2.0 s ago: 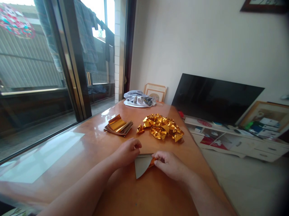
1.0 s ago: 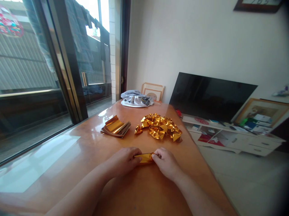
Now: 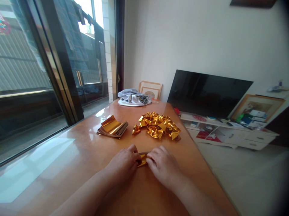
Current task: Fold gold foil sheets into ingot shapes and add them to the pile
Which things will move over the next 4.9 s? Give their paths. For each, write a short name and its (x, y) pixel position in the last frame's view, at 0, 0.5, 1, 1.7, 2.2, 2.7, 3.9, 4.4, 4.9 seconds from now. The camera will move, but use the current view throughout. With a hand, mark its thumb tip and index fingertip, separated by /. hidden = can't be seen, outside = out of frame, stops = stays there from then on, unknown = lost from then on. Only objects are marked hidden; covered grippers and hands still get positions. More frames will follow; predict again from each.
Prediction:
left hand: (136, 162)/(142, 165) (136, 162)/(138, 165) (133, 162)/(136, 158) (131, 165)/(134, 164) (132, 164)/(133, 166) (132, 164)/(133, 166) (132, 157)/(132, 161) (138, 157)/(132, 159) (138, 157)/(132, 159)
right hand: (150, 159)/(149, 161) (147, 170)/(146, 165) (141, 174)/(139, 159) (141, 175)/(139, 161) (144, 175)/(144, 161) (146, 173)/(146, 161) (145, 170)/(146, 163) (147, 170)/(146, 162) (149, 160)/(150, 160)

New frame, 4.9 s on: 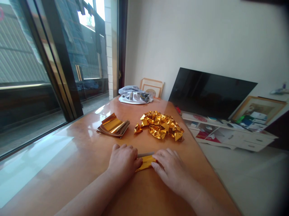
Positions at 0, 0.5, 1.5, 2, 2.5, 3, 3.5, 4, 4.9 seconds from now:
gold foil sheet: (145, 162) (144, 162) (140, 163) (140, 165) (143, 164) (144, 163) (142, 163) (140, 166) (144, 164)
left hand: (141, 159)/(134, 161) (138, 157)/(135, 159) (138, 158)/(140, 157) (140, 159)/(140, 161) (138, 160)/(139, 163) (138, 161)/(139, 163) (137, 160)/(140, 162) (135, 161)/(139, 163) (138, 168)/(140, 162)
right hand: (154, 163)/(154, 163) (151, 161)/(151, 165) (138, 186)/(142, 160) (137, 193)/(142, 160) (145, 190)/(150, 162) (148, 181)/(153, 159) (136, 193)/(144, 166) outside/(133, 173) (142, 186)/(147, 168)

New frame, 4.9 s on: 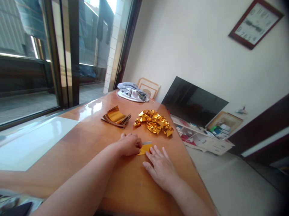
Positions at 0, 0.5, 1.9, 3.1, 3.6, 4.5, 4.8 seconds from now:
gold foil sheet: (145, 149) (145, 149) (140, 149) (140, 150) (140, 149) (139, 146) (140, 147)
left hand: (140, 152)/(140, 148) (140, 152)/(141, 148) (134, 149)/(140, 147) (137, 153)/(139, 150) (135, 155)/(139, 149) (132, 146)/(136, 148) (133, 145)/(136, 148)
right hand: (145, 163)/(146, 152) (150, 153)/(150, 145) (141, 154)/(143, 154) (140, 156)/(141, 152) (141, 153)/(141, 152) (143, 149)/(142, 152) (144, 147)/(144, 151)

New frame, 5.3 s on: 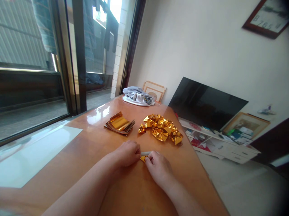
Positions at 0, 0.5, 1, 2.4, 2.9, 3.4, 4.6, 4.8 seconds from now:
gold foil sheet: (144, 157) (144, 156) (145, 157) (149, 156) (151, 158) (154, 158) stops
left hand: (139, 156)/(138, 157) (140, 155)/(138, 156) (139, 155)/(138, 156) (144, 160)/(147, 160) (145, 160)/(146, 159) (149, 162)/(147, 160) (153, 162)/(148, 161) (154, 162)/(148, 161)
right hand: (150, 158)/(151, 162) (150, 158)/(151, 162) (149, 159)/(147, 160) (151, 162)/(147, 160) (154, 165)/(149, 164) (161, 162)/(159, 160) (166, 166)/(158, 158) (163, 163)/(157, 159)

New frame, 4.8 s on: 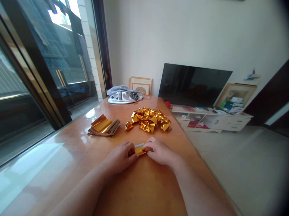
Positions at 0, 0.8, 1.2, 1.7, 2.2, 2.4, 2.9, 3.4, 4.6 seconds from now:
left hand: (138, 155)/(134, 156) (137, 156)/(134, 155) (137, 156)/(134, 155) (137, 156)/(134, 155) (135, 155)/(133, 155) (135, 155)/(133, 155) (134, 157)/(134, 154) (135, 156)/(138, 151) (135, 157)/(136, 160)
right hand: (150, 153)/(143, 151) (145, 150)/(141, 148) (144, 150)/(143, 150) (141, 149)/(142, 148) (142, 148)/(144, 148) (142, 148)/(144, 148) (142, 149)/(144, 148) (141, 148)/(144, 148) (145, 146)/(146, 144)

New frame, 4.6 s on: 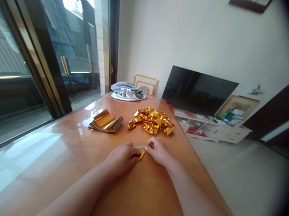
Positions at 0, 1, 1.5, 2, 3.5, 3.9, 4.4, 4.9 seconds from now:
left hand: (138, 159)/(138, 162) (139, 160)/(141, 162) (138, 160)/(138, 162) (137, 160)/(140, 159) (136, 160)/(139, 158) (136, 155)/(140, 157) (135, 154)/(136, 147) (137, 153)/(134, 151)
right hand: (147, 148)/(149, 146) (144, 162)/(139, 163) (147, 169)/(142, 166) (146, 171)/(143, 172) (142, 151)/(141, 152) (142, 156)/(144, 154) (143, 152)/(141, 144) (144, 152)/(142, 151)

